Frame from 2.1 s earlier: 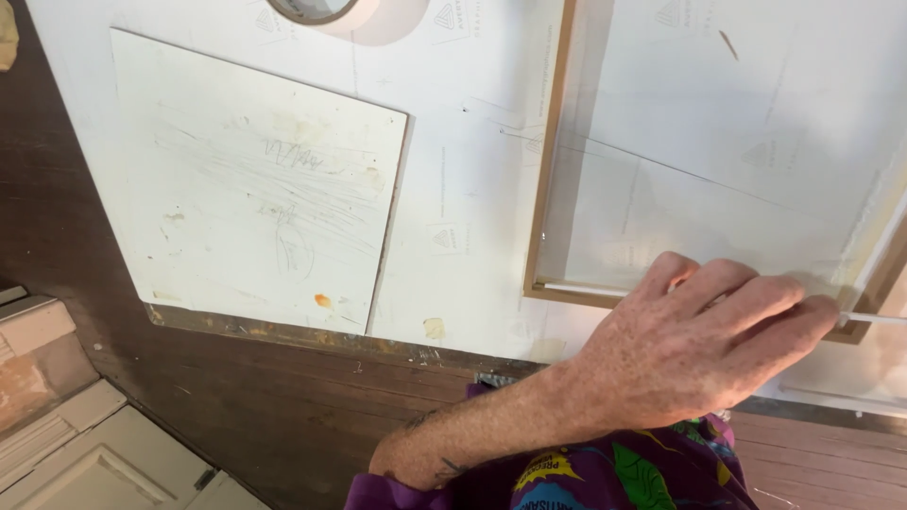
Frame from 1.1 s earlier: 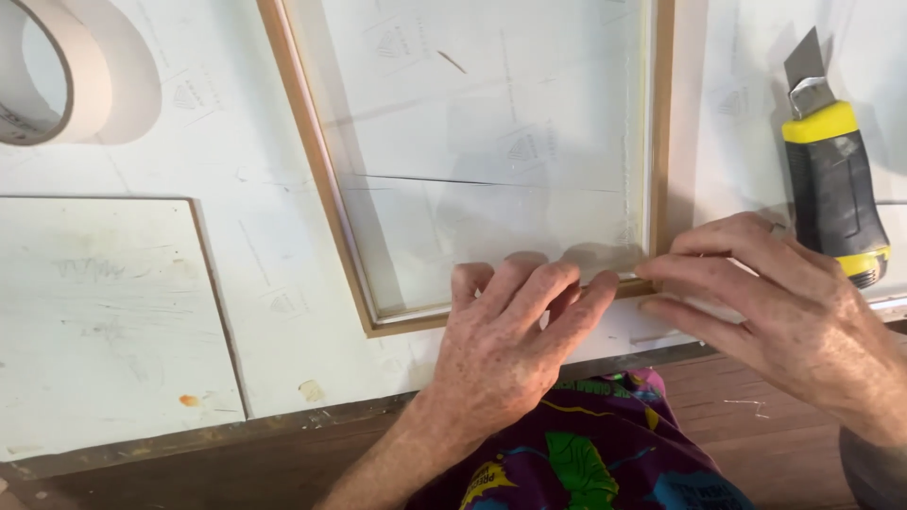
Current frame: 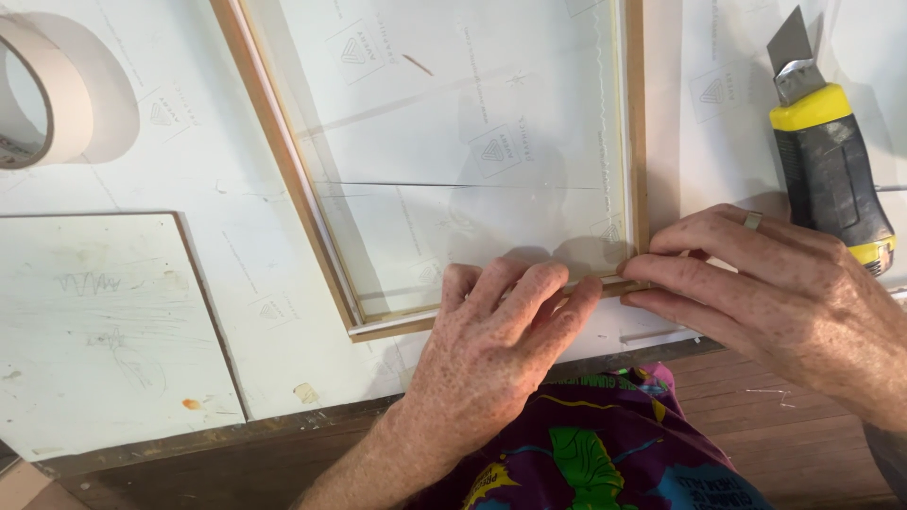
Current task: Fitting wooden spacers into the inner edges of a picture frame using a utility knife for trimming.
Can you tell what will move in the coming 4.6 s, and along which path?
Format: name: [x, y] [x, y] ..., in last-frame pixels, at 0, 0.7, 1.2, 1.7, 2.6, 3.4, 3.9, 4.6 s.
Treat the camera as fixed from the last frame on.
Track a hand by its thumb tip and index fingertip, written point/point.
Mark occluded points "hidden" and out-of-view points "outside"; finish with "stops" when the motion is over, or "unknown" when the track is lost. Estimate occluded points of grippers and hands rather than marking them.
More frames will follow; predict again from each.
thin white spacer strip: [490, 305] [492, 305] [472, 310] [450, 315] [468, 302] [477, 298] [481, 303] [481, 309]
left hand: [550, 295]/[584, 286] [378, 337]/[336, 296] [324, 313]/[330, 299] [318, 327]/[314, 335] [332, 319]/[328, 332] [326, 310]/[329, 331] [333, 317]/[330, 331] [335, 321]/[335, 333]
right hand: [647, 290]/[627, 258] [493, 322]/[458, 297] [391, 305]/[405, 326] [399, 296]/[369, 320] [495, 325]/[480, 302] [494, 308]/[497, 287] [506, 312]/[497, 293] [505, 318]/[498, 295]

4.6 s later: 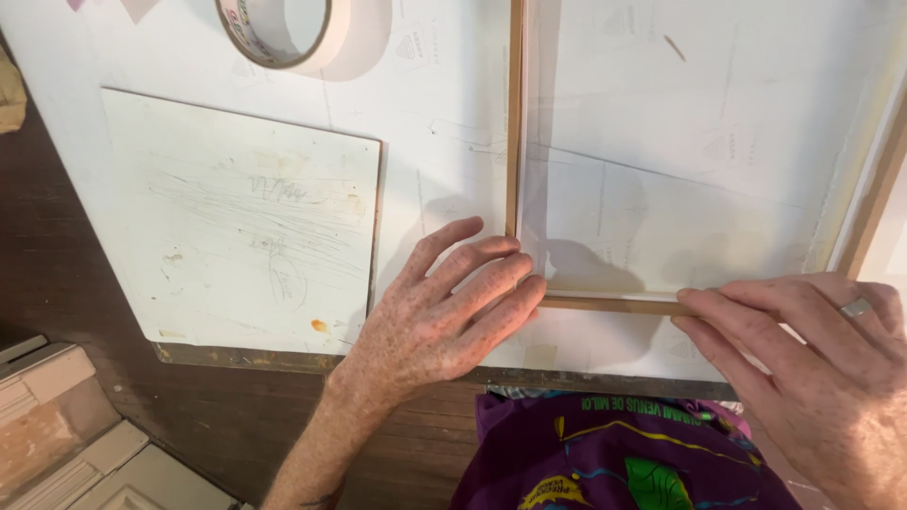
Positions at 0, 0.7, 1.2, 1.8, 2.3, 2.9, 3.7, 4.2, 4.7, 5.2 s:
left hand: [530, 272]/[532, 283] [537, 181]/[503, 107] [515, 179]/[507, 105] [529, 190]/[506, 113] [519, 137]/[512, 71] [527, 62]/outside [545, 135]/[530, 84] [599, 300]/[618, 316] [643, 295]/[647, 336] [638, 287]/[674, 333]
right hand: [688, 314]/[689, 289] [691, 305]/[689, 293] [712, 313]/[690, 294] [696, 301]/[691, 300] [699, 302]/[693, 300] [696, 303]/[695, 301] [779, 346]/[749, 292] [846, 316]/[820, 283] [845, 337]/[826, 287] [843, 325]/[825, 285]

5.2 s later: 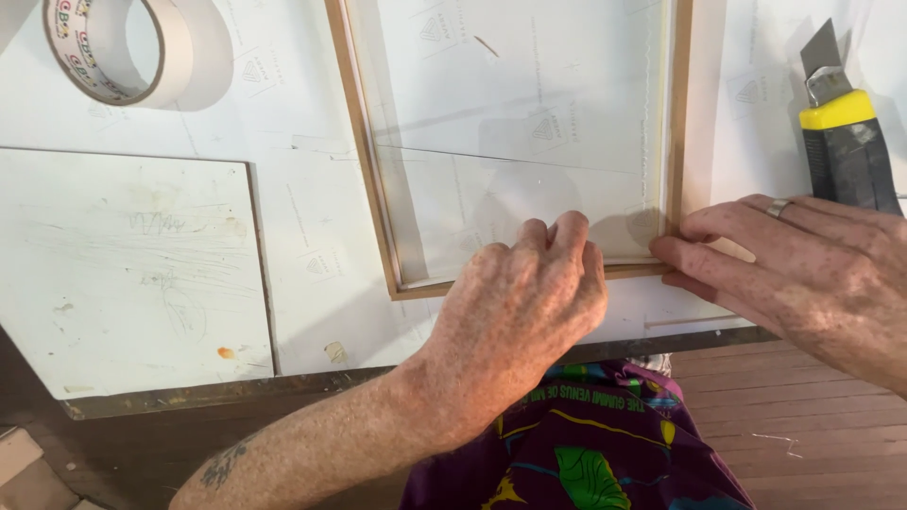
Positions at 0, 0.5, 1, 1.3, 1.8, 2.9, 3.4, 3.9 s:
thin white spacer strip: [536, 272] [541, 266] [533, 271] [531, 269] [526, 260] stops
left hand: [510, 263]/[543, 300] [559, 248]/[566, 293] [548, 269]/[563, 303] [540, 274]/[565, 298] [537, 251]/[571, 295] [553, 250]/[571, 285] [559, 258]/[581, 275] [552, 241]/[570, 274]
right hand: [684, 268]/[657, 233] [698, 261]/[665, 226] [678, 272]/[666, 235] [669, 273]/[658, 234] [664, 270]/[656, 229] [654, 265]/[676, 238] [662, 262]/[642, 226] [662, 265]/[661, 226]

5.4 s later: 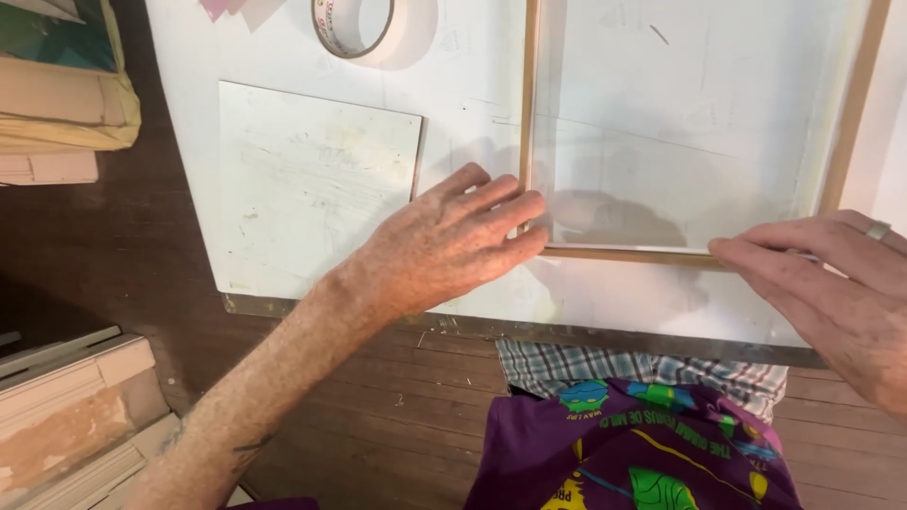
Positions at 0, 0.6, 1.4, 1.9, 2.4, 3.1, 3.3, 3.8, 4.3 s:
thin white spacer strip: [680, 251] [700, 256] [638, 289] [642, 299] [623, 295] stops
yellow and black utility knife: outside outside outside outside outside [742, 409] [744, 409] [744, 399] [740, 397]
left hand: [488, 240]/[535, 221] [518, 261]/[527, 212] [668, 296]/[696, 294] [671, 300]/[697, 303] [695, 308]/[722, 313] [716, 310]/[736, 313] [716, 308]/[736, 314] [714, 312]/[736, 313] [708, 309]/[732, 310]
right hand: [781, 300]/[720, 235] [833, 297]/[814, 256] unknown

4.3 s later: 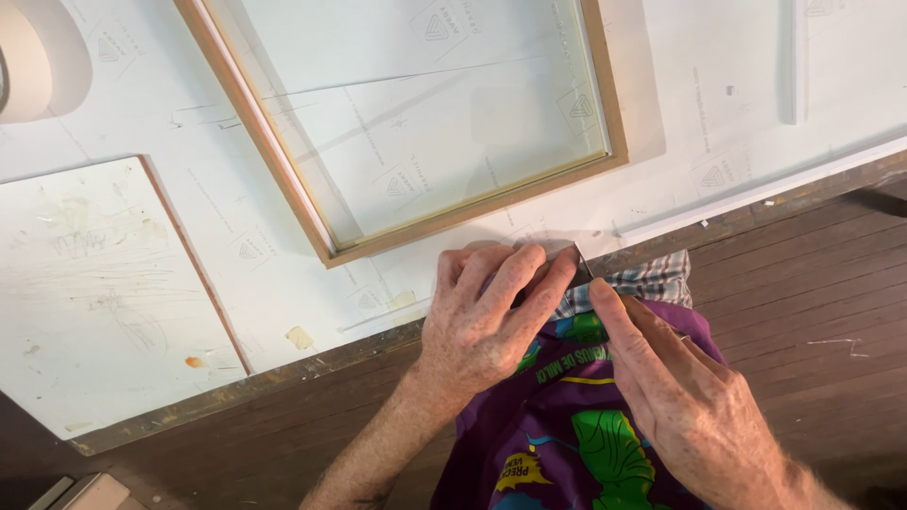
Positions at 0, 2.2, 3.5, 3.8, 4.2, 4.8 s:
thin white spacer strip: [461, 289] [496, 233] [579, 232] [500, 240] [471, 233] [475, 239]
yellow and black utility knife: [615, 331] hidden hidden hidden [794, 50] [794, 50]
left hand: [544, 264]/[566, 256] [551, 183]/[569, 186] [322, 266]/[325, 270] [403, 307]/[361, 271] [541, 195]/[537, 208] [522, 211]/[534, 221]

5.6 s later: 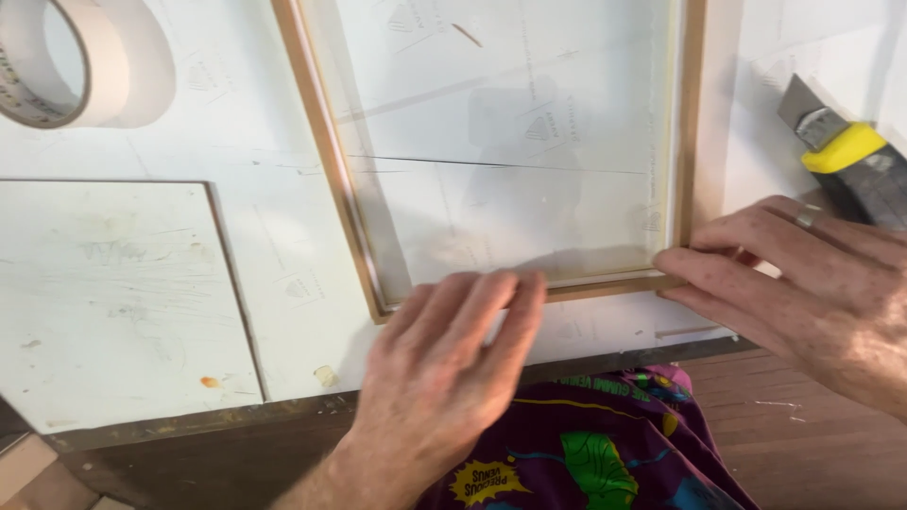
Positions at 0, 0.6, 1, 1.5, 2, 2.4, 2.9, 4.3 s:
left hand: [517, 300]/[530, 281] [420, 307]/[440, 296] [428, 306]/[440, 303] [431, 307]/[454, 302] [449, 304]/[429, 294] [507, 324]/[525, 331] [526, 280]/[527, 335] [505, 293]/[546, 339]
right hand: [679, 303]/[667, 241] [683, 297]/[667, 240] [680, 297]/[659, 249] [557, 313]/[546, 278] [553, 307]/[556, 274] [689, 326]/[670, 256] [685, 301]/[669, 265] [657, 276]/[642, 232]

